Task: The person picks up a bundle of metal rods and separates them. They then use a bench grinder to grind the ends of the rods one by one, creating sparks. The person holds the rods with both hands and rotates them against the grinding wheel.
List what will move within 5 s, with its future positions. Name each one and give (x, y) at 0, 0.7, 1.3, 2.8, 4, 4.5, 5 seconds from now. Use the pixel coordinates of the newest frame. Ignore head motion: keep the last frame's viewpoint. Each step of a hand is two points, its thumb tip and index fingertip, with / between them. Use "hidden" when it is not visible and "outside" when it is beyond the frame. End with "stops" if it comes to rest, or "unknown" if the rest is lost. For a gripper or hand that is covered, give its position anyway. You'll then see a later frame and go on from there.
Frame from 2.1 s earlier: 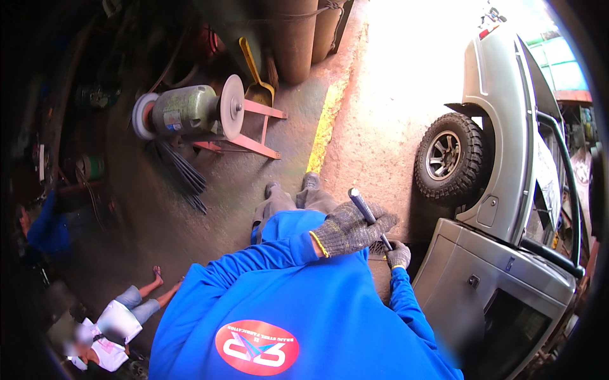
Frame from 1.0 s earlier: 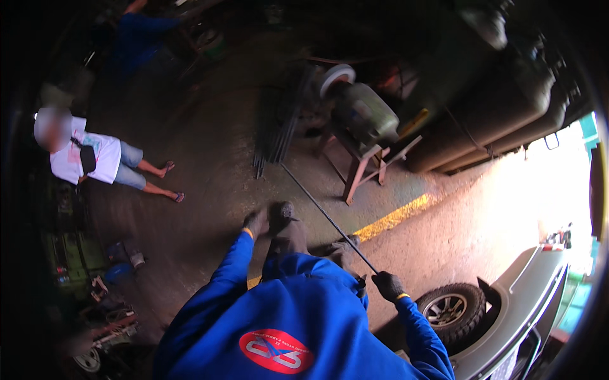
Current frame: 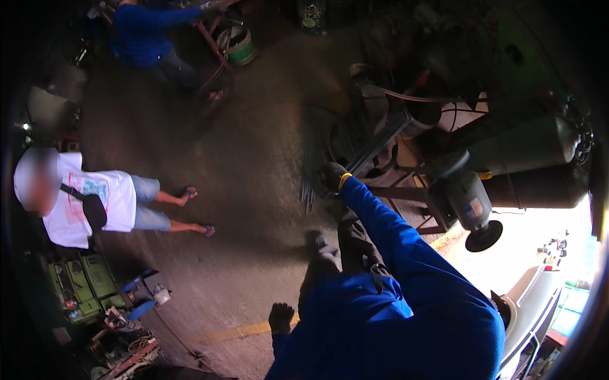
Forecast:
ribbed steel rod: hidden hidden hidden (454, 318) (447, 335) (446, 349) (450, 352)
left hand: (283, 311)/(285, 313) (272, 282)/(278, 287) (247, 262)/(251, 267) (480, 323)/(471, 329) (464, 269)/(459, 274) (468, 267)/(463, 271) (470, 267)/(464, 271)
right hand: (322, 180)/(320, 173) (342, 186)/(345, 187) (411, 119)/(409, 125) (387, 360)/(379, 356) outside outside outside

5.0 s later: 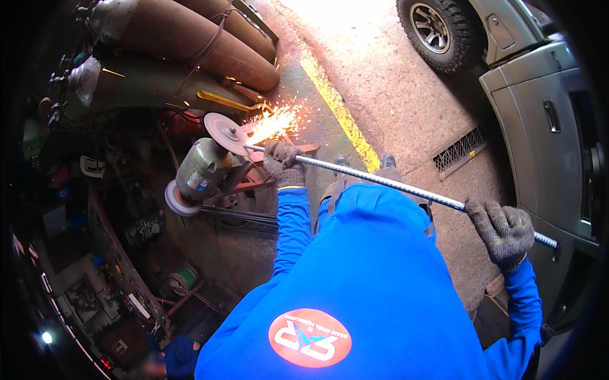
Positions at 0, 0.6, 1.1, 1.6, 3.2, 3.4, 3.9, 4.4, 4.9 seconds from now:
ribbed steel rod: (392, 183) (382, 185) (373, 182) (373, 186) (391, 180) (374, 172) (423, 166) (430, 164) (429, 161)
left hand: (268, 143)/(270, 157) (293, 136)/(304, 142) (272, 144)/(283, 154) (273, 142)/(273, 158) (267, 139)/(270, 155) (304, 138)/(313, 154) (417, 178)/(419, 169) (425, 177)/(425, 170) (421, 164)/(412, 163)
right hand: (483, 217)/(476, 199) (482, 228)/(482, 253) (483, 218)/(479, 229) (482, 233)/(484, 221) (507, 210)/(507, 200) (490, 206)/(492, 201) (474, 217)/(479, 214) (471, 208)/(474, 204) (470, 200)/(465, 200)

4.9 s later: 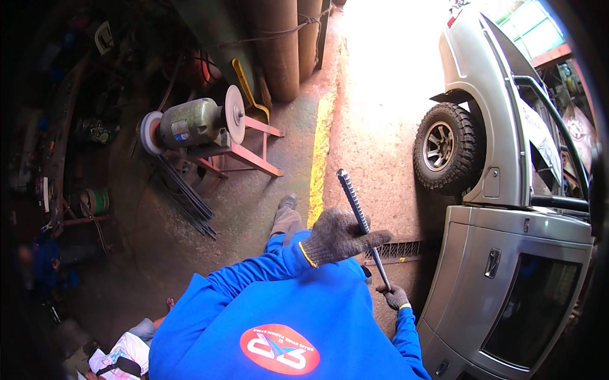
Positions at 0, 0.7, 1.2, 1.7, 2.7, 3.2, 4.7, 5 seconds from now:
ribbed steel rod: (371, 243) (382, 238) (382, 240) (341, 216) (348, 196) (346, 159) (347, 155) (350, 151)
left hand: (372, 240)/(365, 235) (393, 243)/(393, 232) (392, 247)/(392, 237) (299, 162)/(303, 164) (291, 152)/(294, 164) (290, 143)/(293, 148) (279, 136)/(281, 145) (281, 136)/(283, 142)
right hand: (384, 291)/(380, 289) (397, 286)/(388, 287) (402, 284)/(393, 285) (404, 285)/(398, 292) (436, 244)/(437, 232) (431, 175)/(425, 169) (422, 173)/(418, 163) (423, 163)/(421, 154)

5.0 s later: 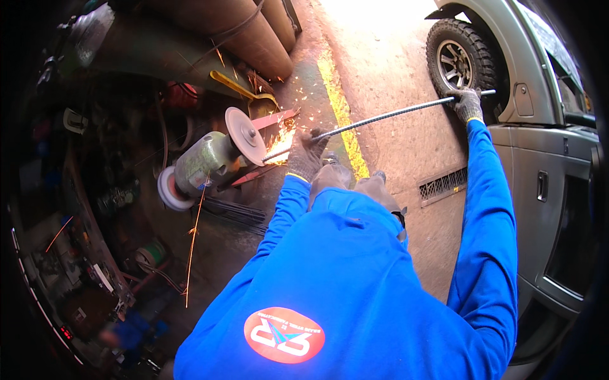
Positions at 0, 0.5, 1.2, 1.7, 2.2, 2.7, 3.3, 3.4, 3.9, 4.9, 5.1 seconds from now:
ribbed steel rod: (379, 118) (378, 133) (427, 181) (437, 196) (417, 197) (371, 218) (363, 238) (363, 238) (376, 241) (425, 206) (427, 205)
left hand: (302, 133)/(307, 137) (326, 133)/(333, 133) (451, 199)/(446, 192) (465, 220)/(446, 220) (435, 212)/(431, 211) (325, 166)/(336, 175) (288, 156)/(293, 164) (286, 155)/(290, 163) (282, 151)/(284, 167) (451, 232)/(448, 226) (451, 233)/(450, 223)
right hand: (454, 103)/(449, 93) (452, 137)/(451, 133) (445, 223)/(440, 220) (452, 231)/(444, 225) (449, 240)/(448, 231) (431, 282)/(427, 286) (419, 295)/(420, 293) (420, 296)/(423, 291) (439, 294)/(441, 287) (440, 236)/(442, 231) (443, 234)/(444, 230)

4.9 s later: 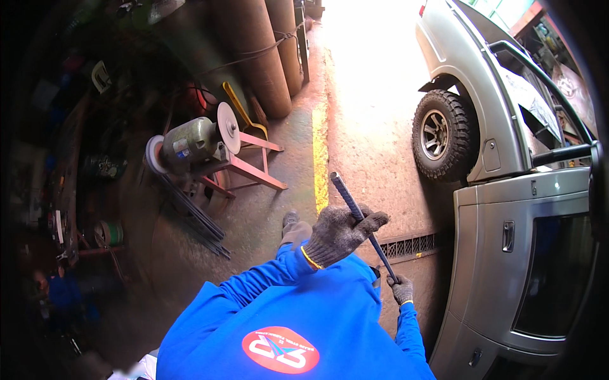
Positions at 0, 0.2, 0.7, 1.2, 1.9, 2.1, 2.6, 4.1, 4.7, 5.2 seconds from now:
ribbed steel rod: (367, 231) (370, 230) (398, 243) (414, 189) (390, 175) (371, 169) (344, 197) (295, 231) (309, 236) (317, 236)
left hand: (375, 220)/(375, 219) (377, 226)/(378, 220) (290, 188)/(299, 199) (353, 217)/(347, 207) (405, 215)/(404, 204) (405, 206)/(395, 201) (312, 155)/(325, 156) (253, 157)/(255, 164) (255, 156)/(250, 166) (255, 155)/(249, 165)
right hand: (388, 280)/(391, 277) (390, 279)/(393, 276) (453, 259)/(458, 253) (444, 229)/(442, 212) (414, 230)/(421, 206) (392, 245)/(386, 233) (391, 266)/(383, 278) (334, 282)/(328, 292) (342, 281)/(348, 277) (349, 278)/(356, 272)

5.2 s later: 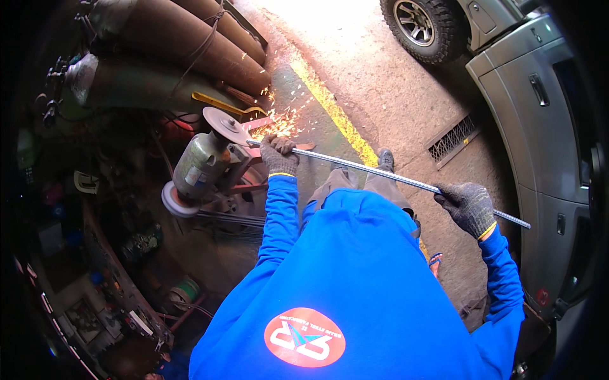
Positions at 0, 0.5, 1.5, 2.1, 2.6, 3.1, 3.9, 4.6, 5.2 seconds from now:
ribbed steel rod: (384, 174) (389, 171) (382, 178) (385, 175) (390, 172) (394, 169) (386, 150) (403, 130) (354, 81)
left hand: (270, 133)/(271, 147) (269, 132)/(269, 147) (274, 130)/(275, 145) (270, 132)/(269, 145) (268, 131)/(267, 145) (267, 131)/(267, 144) (364, 121)/(377, 129) (395, 102)/(404, 110) (281, 112)/(287, 112)
right hand: (440, 199)/(442, 190) (445, 194)/(442, 181) (443, 200)/(440, 215) (439, 199)/(438, 196) (441, 198)/(444, 187) (445, 193)/(447, 180) (444, 190)/(447, 187) (439, 159)/(443, 157) (396, 63)/(411, 60)

